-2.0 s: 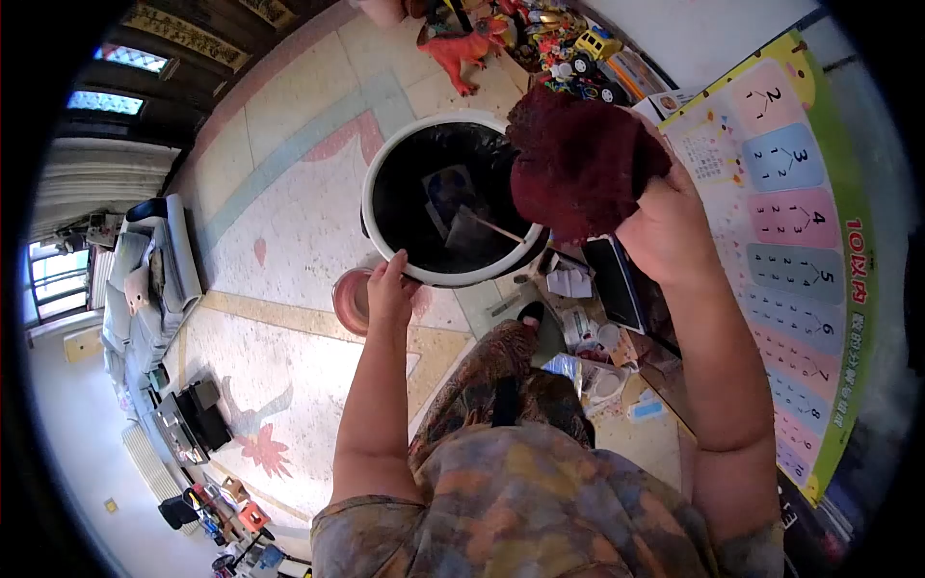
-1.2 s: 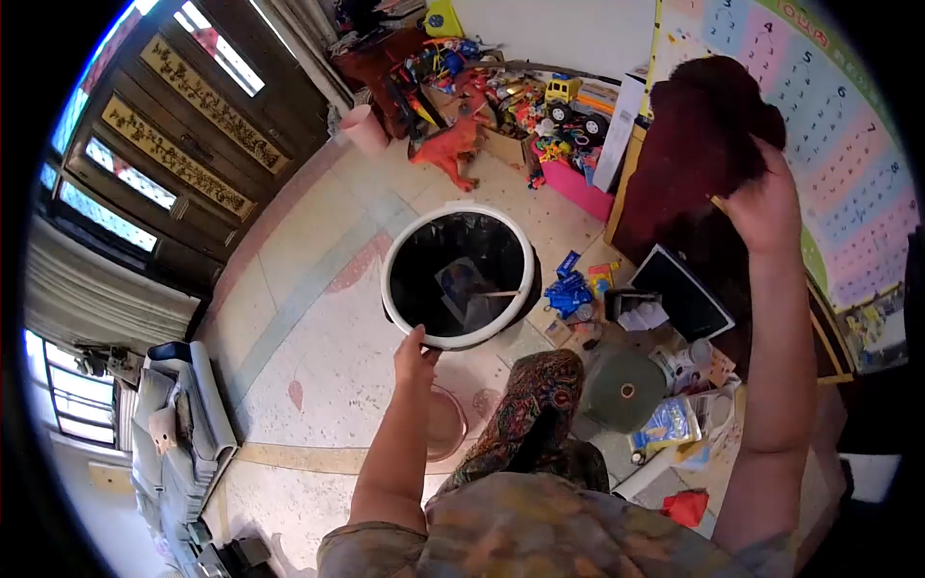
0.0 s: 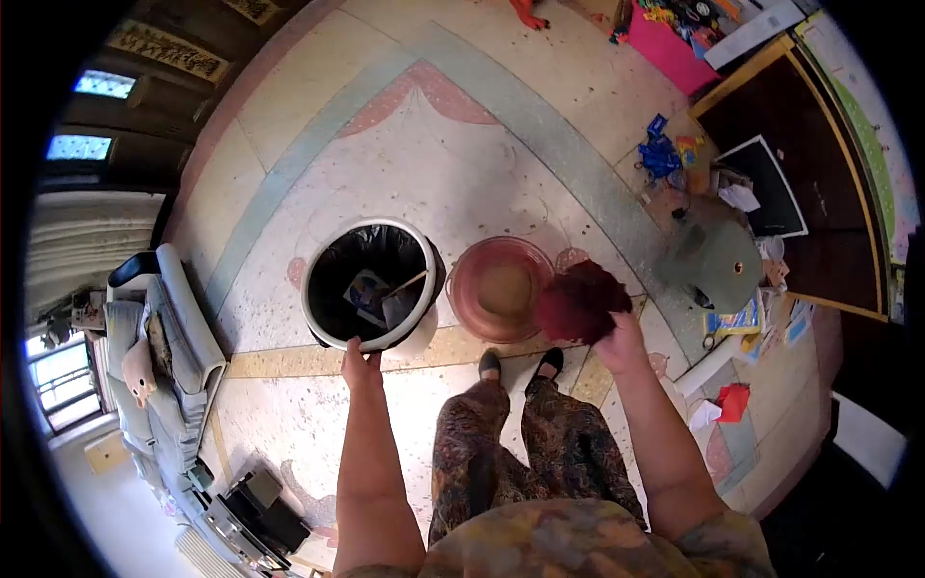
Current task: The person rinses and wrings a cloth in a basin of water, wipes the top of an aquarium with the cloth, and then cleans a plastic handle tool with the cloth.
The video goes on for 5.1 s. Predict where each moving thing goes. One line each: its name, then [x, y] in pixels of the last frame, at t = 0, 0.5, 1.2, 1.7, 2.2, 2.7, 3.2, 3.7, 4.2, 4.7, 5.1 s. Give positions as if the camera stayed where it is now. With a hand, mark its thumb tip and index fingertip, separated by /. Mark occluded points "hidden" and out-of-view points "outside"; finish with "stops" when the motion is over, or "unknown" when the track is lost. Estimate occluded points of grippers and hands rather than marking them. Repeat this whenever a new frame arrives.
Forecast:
trash bin with black liner: [371, 286] [420, 202] [441, 169] stops
dark red cloth: [581, 302] [508, 288] [499, 287] [499, 288] [510, 286] [503, 282] [489, 292] [492, 285] [494, 291] [491, 295] [484, 286]
left hand: [354, 337]/[356, 335] [408, 247]/[408, 244] [419, 207]/[420, 207] [447, 262]/[448, 257] [493, 297]/[492, 278] [487, 288]/[483, 275] [484, 283]/[497, 278] [495, 278]/[506, 276] [482, 276]/[492, 275] [487, 283]/[483, 275] [479, 272]/[490, 270]
right hand: [608, 300]/[593, 278] [528, 286]/[520, 281] [525, 296]/[528, 275] [520, 294]/[533, 281] [524, 291]/[526, 278] [521, 289]/[520, 277] [488, 294]/[486, 285] [487, 287]/[496, 281] [513, 276]/[519, 277] [502, 299]/[504, 288] [475, 294]/[483, 289]

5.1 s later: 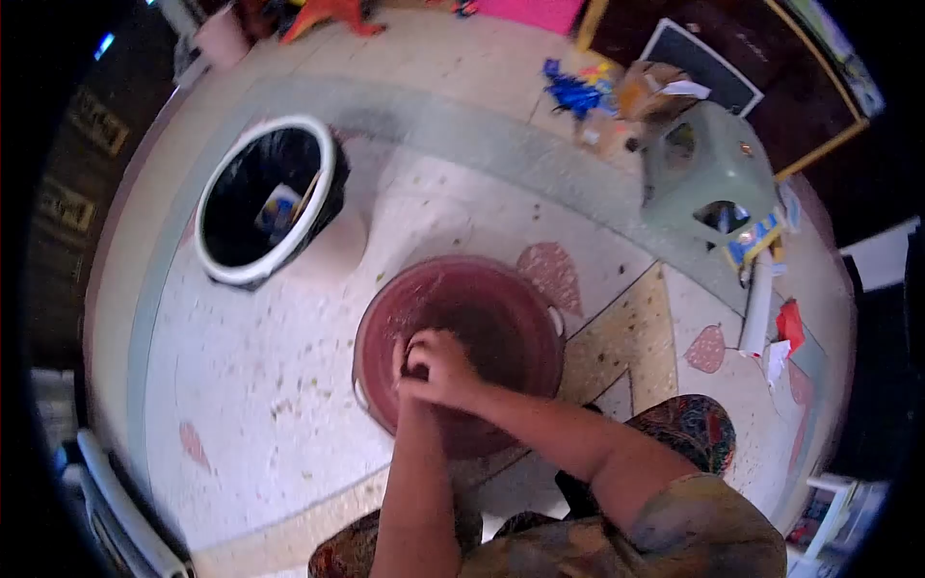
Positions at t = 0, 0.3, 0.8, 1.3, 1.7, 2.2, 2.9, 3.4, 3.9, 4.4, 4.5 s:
dark red cloth: [416, 364] [427, 362] [443, 342] [451, 351] [459, 355] [444, 328] [450, 341] [415, 354] [423, 355] [443, 336] [442, 340]
left hand: [400, 345]/[416, 334] [409, 342]/[420, 331] [396, 332]/[398, 338] [427, 378]/[416, 344] [425, 362]/[408, 351] [397, 339]/[394, 321] [430, 361]/[416, 331] [388, 340]/[413, 321] [399, 342]/[417, 333] [394, 333]/[405, 336] [387, 336]/[397, 342]
right hand: [404, 386]/[415, 369] [409, 373]/[421, 361] [468, 294]/[472, 316] [492, 353]/[463, 324] [483, 337]/[475, 328] [489, 305]/[471, 295] [485, 349]/[463, 315] [413, 377]/[413, 359] [407, 359]/[418, 351] [468, 294]/[468, 308] [471, 297]/[471, 308]

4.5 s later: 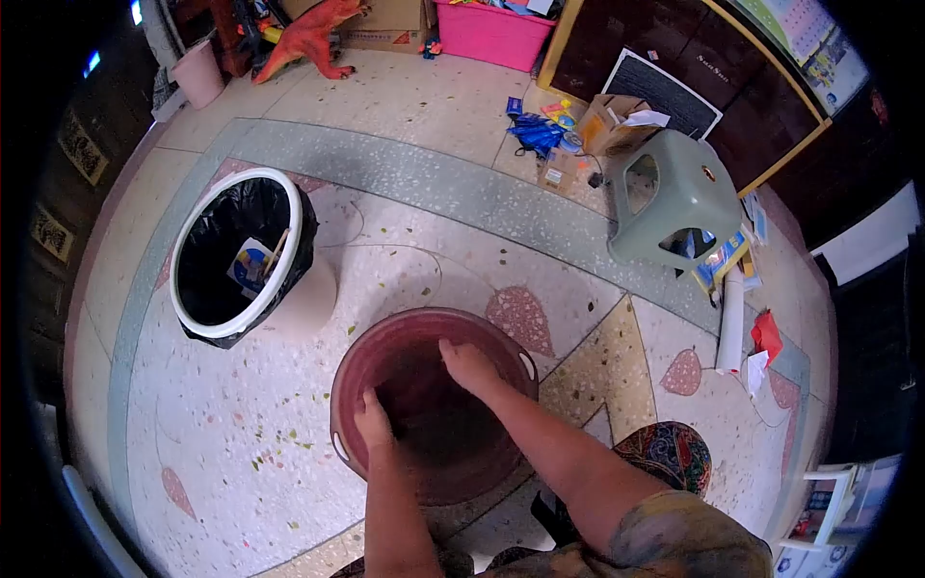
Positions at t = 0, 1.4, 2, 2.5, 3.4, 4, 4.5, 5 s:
dark red cloth: [416, 390] [405, 408] [414, 391] [411, 383] [432, 405] [387, 412] [398, 387] [421, 394]
left hand: [363, 388]/[373, 393] [385, 390]/[401, 386] [352, 384]/[361, 375] [363, 387]/[361, 379] [416, 421]/[385, 402] [372, 388]/[384, 379] [395, 376]/[412, 365] [382, 387]/[380, 388]
right hand: [442, 348]/[443, 357] [385, 410]/[400, 406] [437, 361]/[440, 364] [450, 366]/[450, 348] [472, 405]/[447, 368] [384, 434]/[372, 391] [392, 396]/[394, 370] [435, 360]/[447, 351]

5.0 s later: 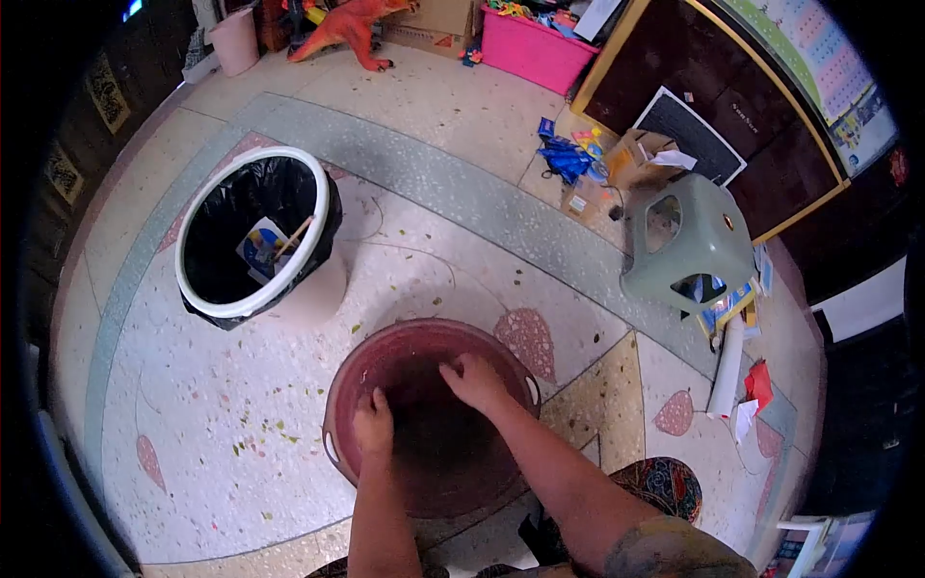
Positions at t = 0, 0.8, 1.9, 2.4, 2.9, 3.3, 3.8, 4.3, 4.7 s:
dark red cloth: [422, 405] [386, 425] [421, 401] [424, 406] [386, 426] [384, 418] [423, 403] [437, 399] [431, 397]
left hand: [383, 393]/[380, 393] [363, 400]/[382, 392] [375, 380]/[382, 386] [398, 425]/[395, 394] [364, 402]/[385, 386] [375, 391]/[404, 374] [395, 380]/[407, 377] [402, 442]/[388, 403] [344, 392]/[359, 389]
right hand: [442, 372]/[454, 365] [389, 448]/[377, 418] [436, 359]/[451, 361] [451, 407]/[438, 382] [378, 444]/[384, 424] [377, 424]/[386, 407] [428, 344]/[419, 356] [463, 359]/[468, 359] [471, 360]/[470, 370]

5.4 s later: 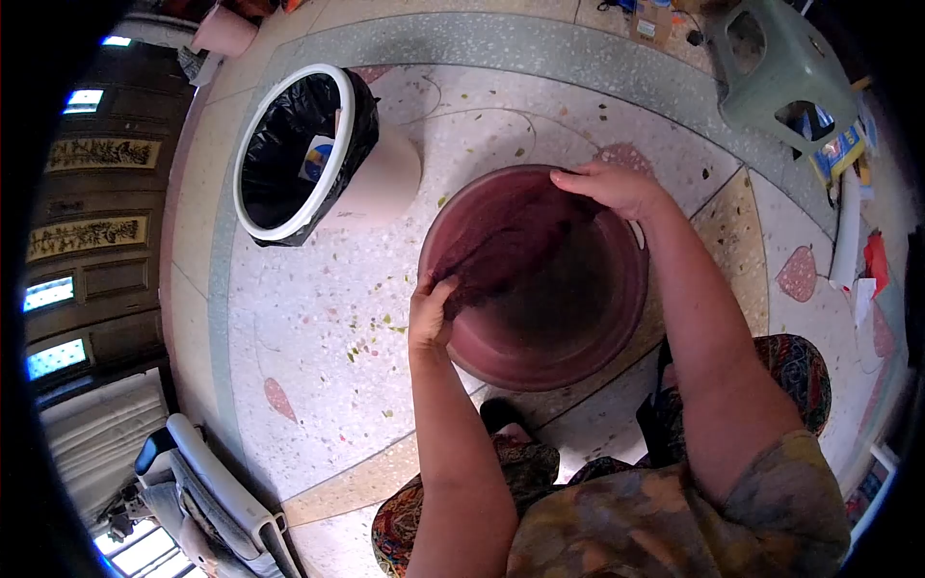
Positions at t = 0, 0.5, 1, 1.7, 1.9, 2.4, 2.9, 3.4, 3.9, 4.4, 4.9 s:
dark red cloth: [513, 243] [473, 245] [517, 264] [478, 241] [468, 243] [485, 264] [441, 258] [427, 264] [503, 272] [515, 261] [513, 267]
left hand: [452, 276]/[452, 257] [395, 255]/[419, 234] [484, 281]/[474, 274] [386, 267]/[405, 247] [371, 265]/[390, 241] [439, 259]/[453, 252] [370, 261]/[390, 247] [336, 277]/[353, 252] [491, 301]/[482, 273] [500, 267]/[501, 260] [471, 255]/[480, 247]
right hand: [552, 178]/[547, 198] [546, 209]/[535, 204] [546, 260]/[538, 244] [529, 176]/[520, 181] [536, 199]/[530, 195] [547, 252]/[539, 247] [516, 215]/[514, 211] [510, 216]/[505, 220] [494, 241]/[495, 246] [491, 224]/[500, 239] [520, 229]/[526, 224]

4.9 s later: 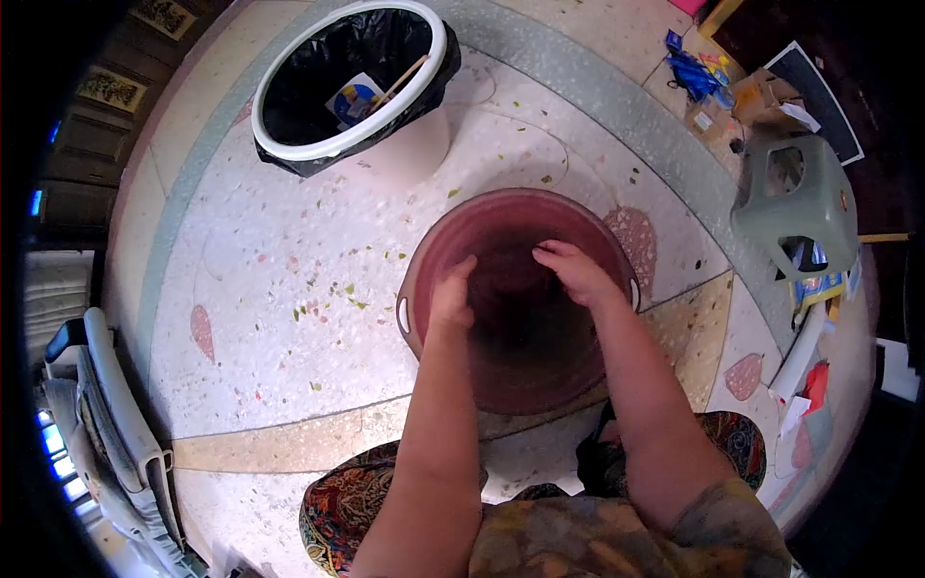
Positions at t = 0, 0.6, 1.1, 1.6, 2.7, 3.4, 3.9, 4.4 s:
dark red cloth: [509, 285] [519, 288] [520, 287] [520, 296] [518, 279] [517, 274] stops
left hand: [473, 258]/[482, 253] [497, 275]/[492, 275] [492, 261]/[512, 262] [499, 265]/[515, 267] [488, 256]/[497, 263] [487, 274]/[474, 252] [485, 280]/[478, 265] [475, 273]/[477, 263]
right hand: [533, 252]/[535, 249] [535, 251]/[530, 252] [540, 236]/[530, 244] [517, 257]/[529, 259] [541, 233]/[538, 247] [540, 253]/[537, 240] [542, 232]/[543, 224] [556, 216]/[551, 212]

